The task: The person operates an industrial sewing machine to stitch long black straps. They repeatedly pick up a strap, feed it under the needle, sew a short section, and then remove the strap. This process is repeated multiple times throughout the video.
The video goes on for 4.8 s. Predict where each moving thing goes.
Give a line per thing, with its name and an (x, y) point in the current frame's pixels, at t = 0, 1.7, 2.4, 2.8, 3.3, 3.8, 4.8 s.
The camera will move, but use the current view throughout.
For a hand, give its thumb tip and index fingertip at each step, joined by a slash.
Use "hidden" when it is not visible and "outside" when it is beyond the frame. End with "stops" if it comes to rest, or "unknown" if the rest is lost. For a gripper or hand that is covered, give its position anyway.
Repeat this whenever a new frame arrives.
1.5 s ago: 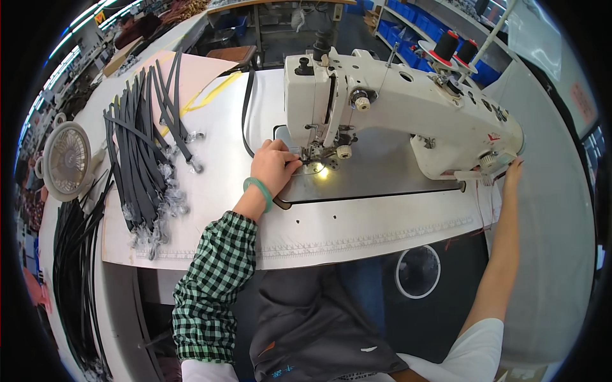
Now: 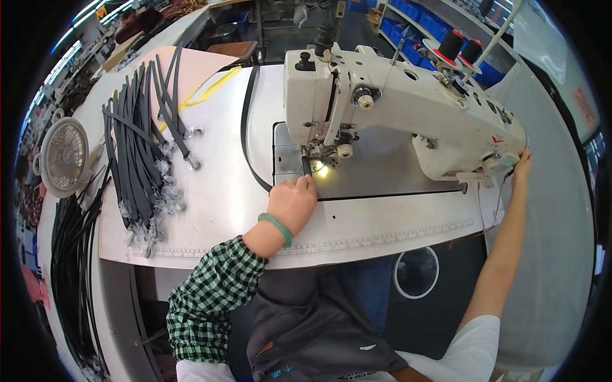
black strap with metal clips: (245, 143) (291, 287) (323, 265) (318, 244) (313, 222) (311, 208) (307, 199)
thread snips on red string: hidden (326, 234) (336, 249) (335, 251) (327, 249) (325, 246) hidden
left hand: (312, 191)/(306, 182) (317, 283)/(326, 267) (325, 311)/(309, 305) (296, 226)/(304, 208) (300, 199)/(301, 178) (299, 199)/(301, 184) (299, 198)/(301, 185)
right hand: (524, 148)/(521, 148) (318, 234)/(312, 224) (324, 248)/(319, 239) (322, 248)/(321, 240) (317, 247)/(318, 238) (316, 244)/(316, 234) (445, 76)/(437, 73)

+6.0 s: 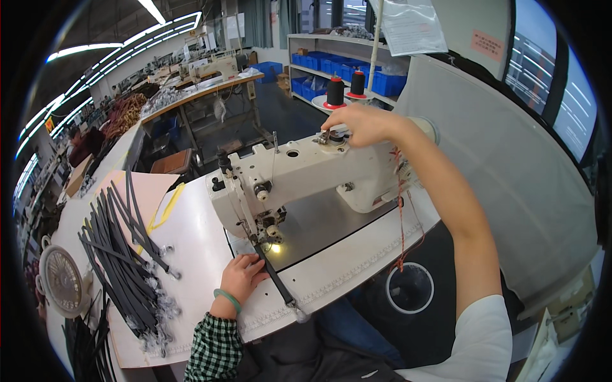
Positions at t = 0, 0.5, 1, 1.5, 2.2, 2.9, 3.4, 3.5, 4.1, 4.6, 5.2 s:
black strap with metal clips: (268, 267) (262, 260) (253, 252) (251, 248) stops
thread snips on red string: hidden (345, 218) (303, 278) (360, 242) hidden hidden (444, 153) (444, 160) (444, 153) (440, 162) (447, 152)
left hand: (266, 276)/(261, 263) (271, 274)/(266, 260) (258, 266)/(261, 258) (270, 268)/(264, 257) (263, 264)/(263, 254) (263, 262)/(264, 254) (261, 260)/(262, 252) stops
right hand: (355, 136)/(327, 128) (337, 212)/(318, 210) (301, 271)/(285, 267) (353, 234)/(343, 229) (441, 120)/(442, 116) (445, 133)/(442, 137) (439, 122)/(439, 129) (443, 129)/(438, 133) (438, 122)/(437, 130) (443, 132)/(438, 138) (440, 119)/(441, 125)

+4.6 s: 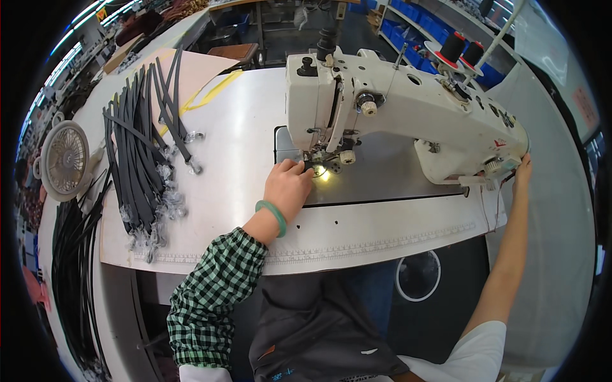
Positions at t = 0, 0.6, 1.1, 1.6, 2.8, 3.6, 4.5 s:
black strap with metal clips: (308, 162) (309, 161) (308, 161) (305, 162) (304, 162) (279, 102) (283, 98)
black strap with metal clips: (168, 120) (168, 120) (168, 120) (168, 120) (168, 120) (168, 120) (194, 183)
thread snips on red string: (510, 177) (520, 172) (513, 175) (505, 174) (502, 176) hidden (350, 219)
left hand: (306, 180)/(310, 171) (306, 180)/(310, 170) (306, 179)/(309, 172) (303, 178)/(307, 171) (302, 180)/(306, 171) (280, 154)/(283, 146) (236, 239)/(250, 227)
right hand: (526, 152)/(519, 153) (530, 138)/(526, 144) (531, 148)/(524, 149) (525, 155)/(518, 153) (523, 161)/(517, 156) (521, 157)/(519, 154) (337, 219)/(329, 221)

